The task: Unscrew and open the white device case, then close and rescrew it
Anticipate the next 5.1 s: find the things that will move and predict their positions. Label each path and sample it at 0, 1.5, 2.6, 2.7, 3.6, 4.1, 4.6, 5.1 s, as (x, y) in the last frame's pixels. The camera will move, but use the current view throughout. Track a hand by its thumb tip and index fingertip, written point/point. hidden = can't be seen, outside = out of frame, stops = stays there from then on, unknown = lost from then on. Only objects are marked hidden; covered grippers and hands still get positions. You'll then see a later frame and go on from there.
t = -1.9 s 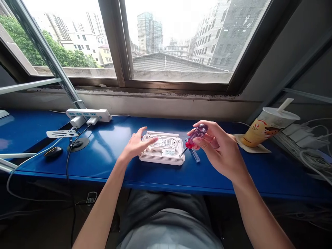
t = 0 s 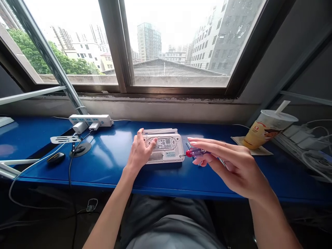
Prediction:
right hand: (203, 157)/(192, 146) (195, 161)/(188, 155) (195, 158)/(187, 152) (195, 157)/(186, 154) (200, 159)/(189, 146) (195, 159)/(187, 153) (196, 158)/(187, 151) (197, 157)/(189, 146)

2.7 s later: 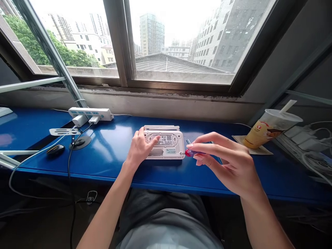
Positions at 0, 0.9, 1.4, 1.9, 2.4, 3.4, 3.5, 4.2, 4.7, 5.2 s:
right hand: (197, 154)/(188, 150) (202, 156)/(192, 142) (197, 156)/(190, 149) (197, 155)/(189, 147) (198, 154)/(192, 142) (196, 154)/(190, 146) (197, 155)/(190, 145) (198, 155)/(191, 147) (197, 154)/(193, 144) (200, 152)/(193, 139)

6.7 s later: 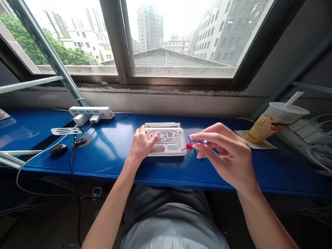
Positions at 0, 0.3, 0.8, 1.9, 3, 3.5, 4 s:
right hand: (194, 146)/(191, 139) (199, 147)/(192, 135) (196, 149)/(191, 141) (201, 145)/(194, 133) (198, 145)/(192, 137) (198, 147)/(191, 136) (192, 142)/(193, 134)

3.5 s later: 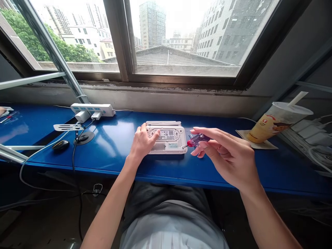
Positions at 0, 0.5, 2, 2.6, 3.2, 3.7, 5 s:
white plastic router case: (165, 138) (164, 139) (167, 145) (167, 144) (167, 144) hidden (168, 137)
purple-handled screwdriver with red collar: (194, 142) (194, 141) (195, 141) (205, 138) (205, 136) (201, 143) (189, 153)
left hand: (159, 129)/(149, 124) (156, 128)/(148, 124) (168, 141)/(168, 134) (154, 132)/(150, 127) (152, 131)/(149, 126) unknown
right hand: (200, 145)/(192, 133) (194, 140)/(194, 132) (192, 144)/(191, 138) (213, 131)/(209, 127) (213, 131)/(210, 127) (204, 142)/(202, 136) (186, 159)/(191, 153)

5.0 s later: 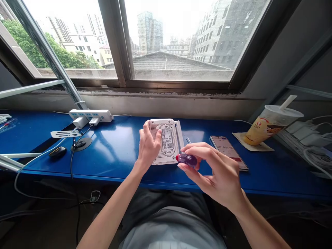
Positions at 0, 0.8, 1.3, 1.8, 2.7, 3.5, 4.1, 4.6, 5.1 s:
purple-handled screwdriver with red collar: (183, 158) (186, 157) (184, 155) (184, 157) (185, 157) (183, 156) (183, 156) (193, 156) (189, 146)
right hand: (180, 164)/(185, 159) (187, 160)/(183, 152) (190, 159)/(184, 149) (192, 163)/(183, 152) (188, 160)/(183, 151) (190, 158)/(181, 149) (186, 161)/(180, 153) (191, 160)/(197, 148) (189, 155)/(193, 156)

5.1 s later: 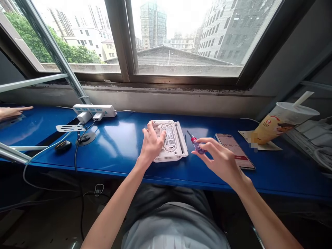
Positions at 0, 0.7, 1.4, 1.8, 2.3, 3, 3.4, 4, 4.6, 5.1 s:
white plastic router case: (168, 141) (169, 144) (169, 145) (165, 146) (162, 145) (164, 145) (168, 145) stops
purple-handled screwdriver with red collar: (196, 143) (191, 145) (191, 143) (191, 143) (192, 146) (197, 138) (208, 132) (210, 132) (204, 143) (199, 143)
left hand: (164, 130)/(153, 121) (165, 131)/(156, 124) (177, 141)/(166, 134) (171, 151)/(166, 136) (174, 147)/(170, 129) (177, 150)/(175, 136) (181, 150)/(180, 137) (181, 145)/(180, 137) (177, 140)/(178, 138) (176, 141)/(175, 141)
right hand: (195, 152)/(200, 153) (193, 159)/(190, 155) (190, 156)/(182, 152) (187, 161)/(177, 157) (190, 153)/(189, 146) (200, 139)/(197, 131) (209, 128)/(210, 121) (212, 133)/(213, 125) (205, 148)/(214, 135) (201, 148)/(208, 136)

